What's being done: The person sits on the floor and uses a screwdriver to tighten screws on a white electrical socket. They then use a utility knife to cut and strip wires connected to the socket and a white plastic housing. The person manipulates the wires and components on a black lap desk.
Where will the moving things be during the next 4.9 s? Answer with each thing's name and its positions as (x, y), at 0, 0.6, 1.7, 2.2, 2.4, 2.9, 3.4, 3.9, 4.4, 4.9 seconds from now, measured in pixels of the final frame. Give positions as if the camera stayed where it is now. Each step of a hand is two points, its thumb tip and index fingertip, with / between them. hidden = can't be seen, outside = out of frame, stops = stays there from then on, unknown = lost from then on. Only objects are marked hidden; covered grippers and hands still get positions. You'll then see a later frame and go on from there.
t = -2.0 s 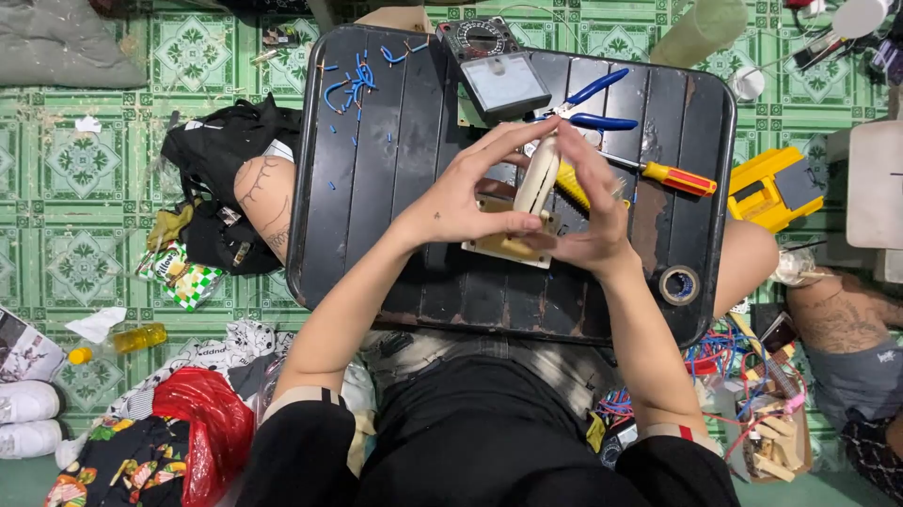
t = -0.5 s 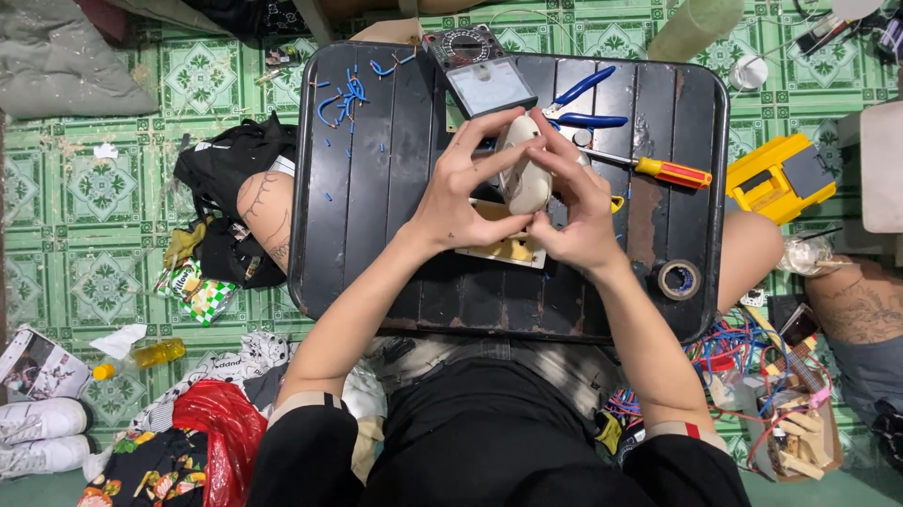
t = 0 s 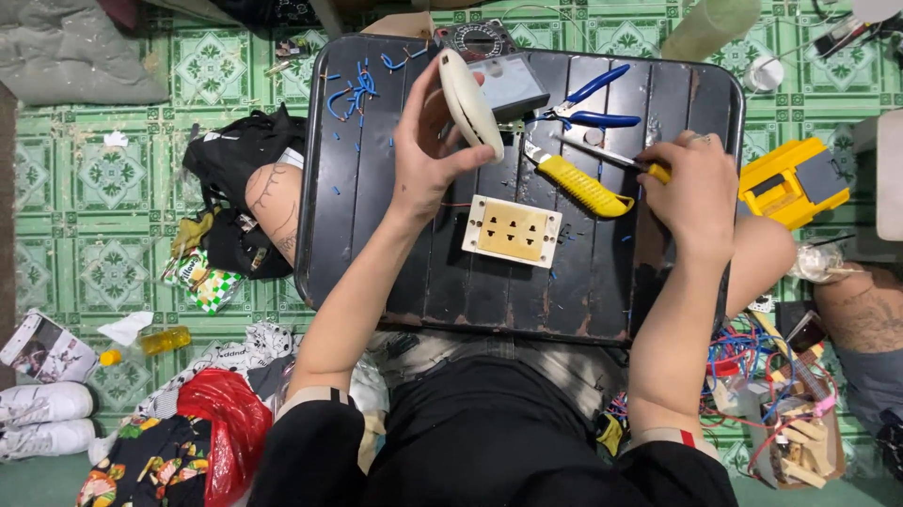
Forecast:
white rounded plastic housing: (468, 106) (392, 178) (423, 211) (426, 207) (427, 209) (431, 211) (437, 210) (434, 210) (442, 208) (442, 217)
red and yellow screwdriver handle: (663, 173) (629, 259) (521, 143) (524, 155) (518, 150) (537, 182) (542, 157) (566, 177) (576, 168) (559, 185)
metal screwdriver shaft: (597, 152) (567, 164) (423, 163) (417, 174) (418, 173) (433, 188) (447, 188) (451, 187) hidden hidden
left hand: (490, 148)/(444, 59) (392, 215)/(383, 139) (410, 218)/(421, 194) (413, 218)/(421, 189) (404, 224)/(425, 191) (410, 224)/(427, 193) (445, 217)/(431, 195) (442, 217)/(429, 199) (452, 216)/(436, 199) (452, 222)/(435, 207)
right hand: (646, 176)/(645, 157) (612, 256)/(613, 204) (480, 166)/(489, 135) (474, 162)/(503, 135) (471, 157)/(496, 128) (489, 181)/(515, 161) (485, 165)/(484, 179) (500, 173)/(486, 187) (504, 163)/(499, 185) (488, 171)/(483, 199)

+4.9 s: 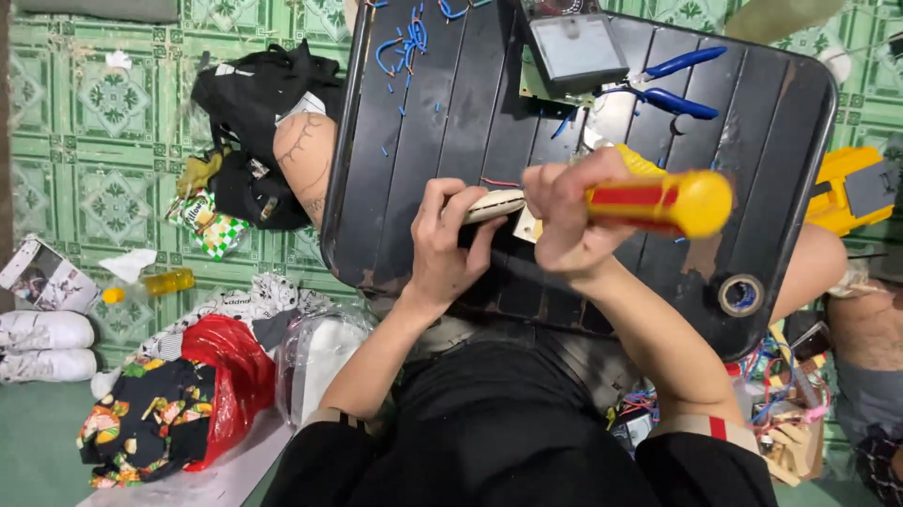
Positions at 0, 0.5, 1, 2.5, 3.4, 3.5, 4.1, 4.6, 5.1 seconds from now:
white rounded plastic housing: (491, 206) (495, 202) (492, 206) (479, 210) (477, 218) (478, 217) (483, 228) (479, 222) (478, 231)
red and yellow screwdriver handle: (657, 201) (703, 210) (729, 230) (690, 226) (742, 327) (780, 256) (750, 255) (664, 353) (708, 326)
metal screwdriver shaft: hidden hidden hidden (545, 204) (568, 235) (578, 219) (592, 225) (560, 245) (564, 248)
left hand: (501, 212)/(485, 194) (506, 212)/(486, 191) (501, 212)/(484, 195) (484, 186)/(470, 210) (479, 203)/(469, 212) (478, 200)/(468, 212) (483, 206)/(470, 223) (474, 192)/(466, 215) (467, 211)/(461, 226)
right hand: (570, 173)/(555, 202) (598, 177)/(589, 196) (589, 176)/(580, 200) (767, 249)/(639, 264) (822, 385)/(696, 356) (884, 301)/(744, 286) (816, 267)/(737, 277) (724, 415)/(646, 374) (788, 373)/(686, 350)

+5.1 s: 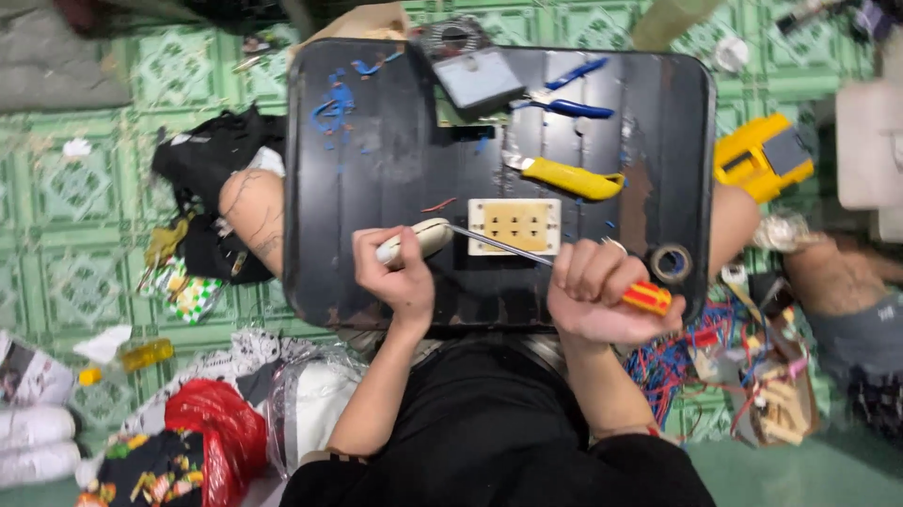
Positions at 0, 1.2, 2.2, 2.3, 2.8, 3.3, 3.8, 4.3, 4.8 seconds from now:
white rounded plastic housing: (418, 241) (428, 146) (430, 197) (430, 198) (420, 186) (409, 181) (427, 180) (427, 178) (421, 171)
red and yellow screwdriver handle: (632, 290) (735, 117) (624, 130) (623, 133) (614, 144) (622, 145) stops
metal screwdriver shaft: (501, 245) (512, 152) stops
yellow utility knife: (569, 176) (569, 176) (569, 176) (569, 176) (569, 176) (556, 176) (581, 176) (586, 161) (578, 168)
left hand: (403, 224)/(402, 239) (404, 86)/(400, 125) (463, 154)/(461, 153) (461, 156)/(462, 163) (445, 124)/(427, 147) (424, 118)/(407, 138) (455, 212)/(424, 137) (452, 217)/(429, 137) (432, 216)/(410, 114)
right hand: (686, 310)/(608, 310) (766, 108)/(752, 100) (615, 124)/(632, 125) (615, 130)/(633, 128) (601, 153)/(614, 141) (573, 182)/(573, 174) (580, 195)/(585, 179) (567, 172)/(586, 163) (566, 177)/(586, 176)

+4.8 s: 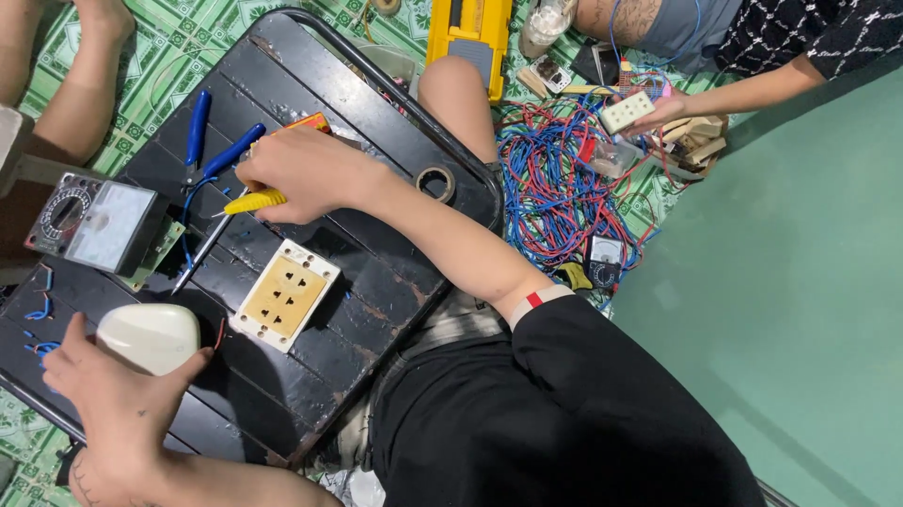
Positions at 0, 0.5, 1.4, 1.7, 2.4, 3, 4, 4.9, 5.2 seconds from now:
white rounded plastic housing: (148, 339) (72, 322) (73, 311) (78, 317) (36, 320) (31, 329) (75, 301) (56, 289) (48, 295)
yellow utility knife: (257, 201) (261, 220) (244, 210) (214, 200) (165, 265) (149, 324) (179, 306) (154, 313) (167, 302)
left hand: (206, 355)/(74, 318) (159, 308)/outside (163, 288)/outside (157, 295)/(9, 328) (77, 356)/outside (3, 378)/outside (88, 338)/(0, 303) (27, 322)/(16, 314) (22, 337)/(11, 314)
right hand: (261, 214)/(275, 196) (270, 234)/(275, 212) (245, 227)/(258, 198) (211, 222)/(221, 195) (185, 283)/(153, 230) (187, 315)/(151, 298) (197, 322)/(174, 298) (180, 319)/(146, 308) (193, 311)/(143, 275)

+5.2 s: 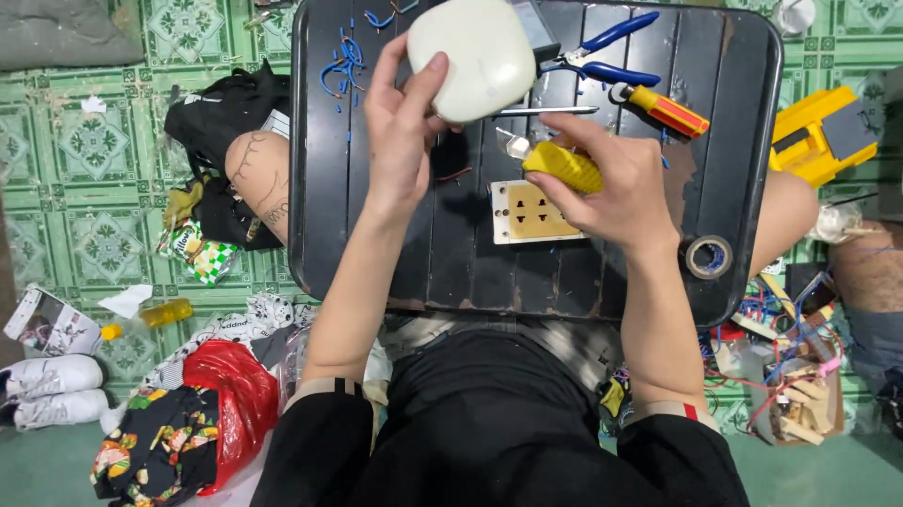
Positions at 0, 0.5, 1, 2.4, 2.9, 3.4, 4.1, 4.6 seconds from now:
white rounded plastic housing: (471, 58) (486, 66) (482, 59) (460, 82) (449, 103) (428, 116) (424, 110) (479, 113)
yellow utility knife: (559, 163) (556, 163) (562, 158) (546, 182) (530, 198) (499, 206) (493, 204) (550, 190)
left hand: (438, 68)/(427, 37) (455, 74)/(444, 44) (457, 77)/(433, 42) (429, 80)/(426, 15) (402, 69)/(475, 55) (398, 79)/(456, 67) (404, 87)/(419, 35) (483, 91)/(457, 29)
right hand: (526, 175)/(546, 121) (529, 170)/(557, 86) (536, 161)/(561, 79) (521, 187)/(515, 118) (509, 199)/(490, 135) (490, 211)/(468, 143) (482, 208)/(480, 129) (551, 189)/(553, 178)

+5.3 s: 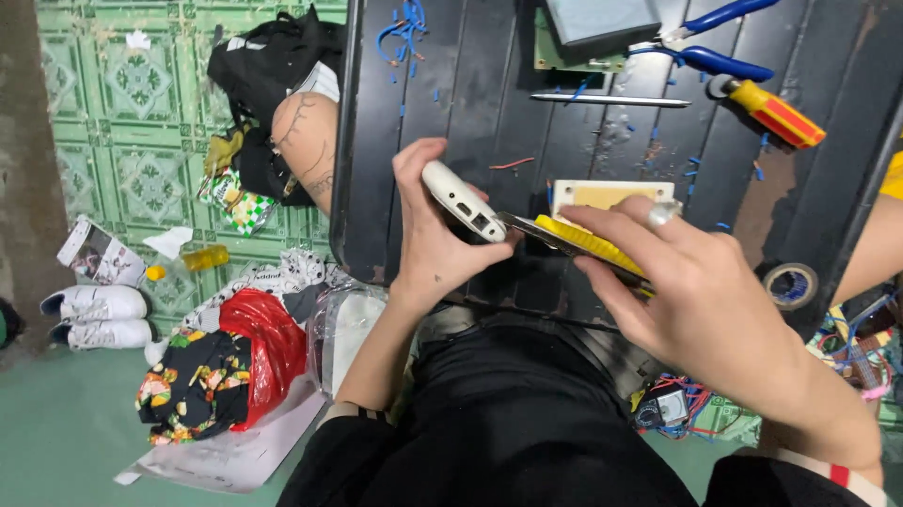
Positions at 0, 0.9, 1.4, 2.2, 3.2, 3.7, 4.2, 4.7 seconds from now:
yellow utility knife: (586, 244) (524, 222) (544, 246) (550, 256) (551, 259) (551, 262) (559, 259) (535, 248)
left hand: (513, 233)/(446, 149) (454, 209)/(435, 201) (464, 209)/(457, 195) (465, 211)/(458, 202) (461, 230)/(449, 221) (467, 230)/(453, 220) (474, 223)/(461, 214) (482, 203)/(468, 196)
right hand: (586, 259)/(567, 206) (549, 254)/(529, 215) (545, 281)/(522, 229) (548, 282)/(534, 246) (562, 280)/(551, 254) (570, 284)/(551, 254) (574, 281)/(553, 251) (554, 275)/(527, 263)

